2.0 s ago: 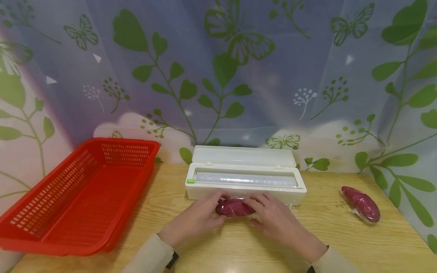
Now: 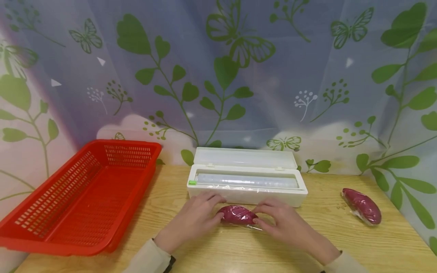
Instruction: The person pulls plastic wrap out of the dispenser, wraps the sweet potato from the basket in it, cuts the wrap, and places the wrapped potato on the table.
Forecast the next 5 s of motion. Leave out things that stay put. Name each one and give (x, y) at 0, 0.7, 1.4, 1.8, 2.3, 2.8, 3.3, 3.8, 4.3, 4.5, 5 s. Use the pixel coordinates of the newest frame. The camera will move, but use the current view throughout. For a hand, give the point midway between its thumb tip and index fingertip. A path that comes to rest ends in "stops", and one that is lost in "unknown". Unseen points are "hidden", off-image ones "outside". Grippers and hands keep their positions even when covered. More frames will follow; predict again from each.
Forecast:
green slide cutter: (192, 182) (192, 182) (192, 182) (192, 182) (193, 182) (197, 182) (201, 183) (210, 183) (216, 183) stops
left hand: (225, 204) (197, 178) (197, 178) (197, 178) (197, 178) (197, 178) (197, 178) (197, 179) (197, 179) (199, 177) (202, 183)
right hand: (252, 213) (243, 193) (207, 178) (198, 181) (196, 181) (199, 183) (202, 183) (211, 183) (217, 184) stops

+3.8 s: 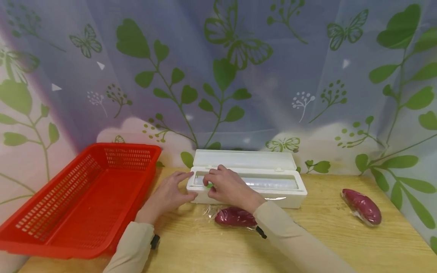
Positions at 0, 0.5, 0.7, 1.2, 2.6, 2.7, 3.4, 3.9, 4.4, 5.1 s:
green slide cutter: (210, 185) (215, 185) (215, 186) (216, 185) (241, 186) (242, 187) (245, 186) (254, 187) (271, 188) (276, 189)
left hand: (197, 180) (196, 181) (198, 179) (202, 185) (207, 185) stops
right hand: (211, 185) (216, 185) (217, 185) (216, 185) (241, 187) (241, 187) (245, 187) (253, 187) (268, 188) (273, 189)

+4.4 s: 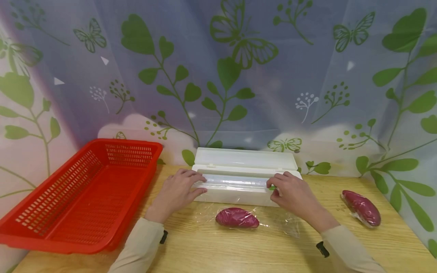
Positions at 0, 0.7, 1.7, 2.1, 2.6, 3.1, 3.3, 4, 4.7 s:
green slide cutter: (272, 187) (277, 188) (294, 189) (295, 189) (296, 189) (297, 190) (297, 189) (301, 190) (301, 190)
right hand: (269, 188) (274, 189) (289, 190) (291, 190) (291, 190) (292, 190) (292, 191) (288, 189) (287, 191)

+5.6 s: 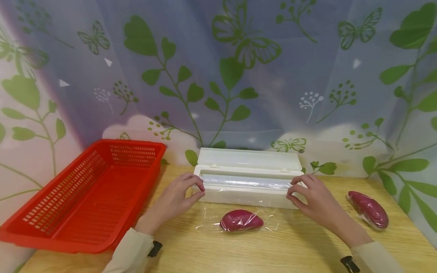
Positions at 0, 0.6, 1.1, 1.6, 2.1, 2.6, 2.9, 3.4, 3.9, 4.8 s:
purple sweet potato: (241, 221) (241, 221) (241, 221) (240, 215) (244, 229) (244, 224) (242, 226) (246, 220) (249, 219) (252, 227)
clear plastic wrap sheet: (247, 210) (253, 220) (252, 218) (244, 216) (245, 228) (243, 224) (242, 226) (246, 220) (248, 218) (252, 227)
left hand: (205, 191) (207, 225) (215, 213) (226, 212) (227, 219) (226, 215) (224, 215) (230, 208) (234, 204) (241, 220)
right hand: (284, 194) (289, 221) (283, 212) (261, 215) (266, 224) (252, 219) (245, 222) (250, 214) (252, 213) (260, 226)

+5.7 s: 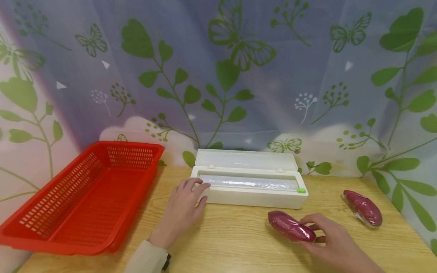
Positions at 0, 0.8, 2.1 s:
purple sweet potato: (291, 227) (352, 209) (346, 206)
clear plastic wrap sheet: (291, 227) (352, 209) (346, 206)
right hand: (293, 229) (348, 214) (348, 211)

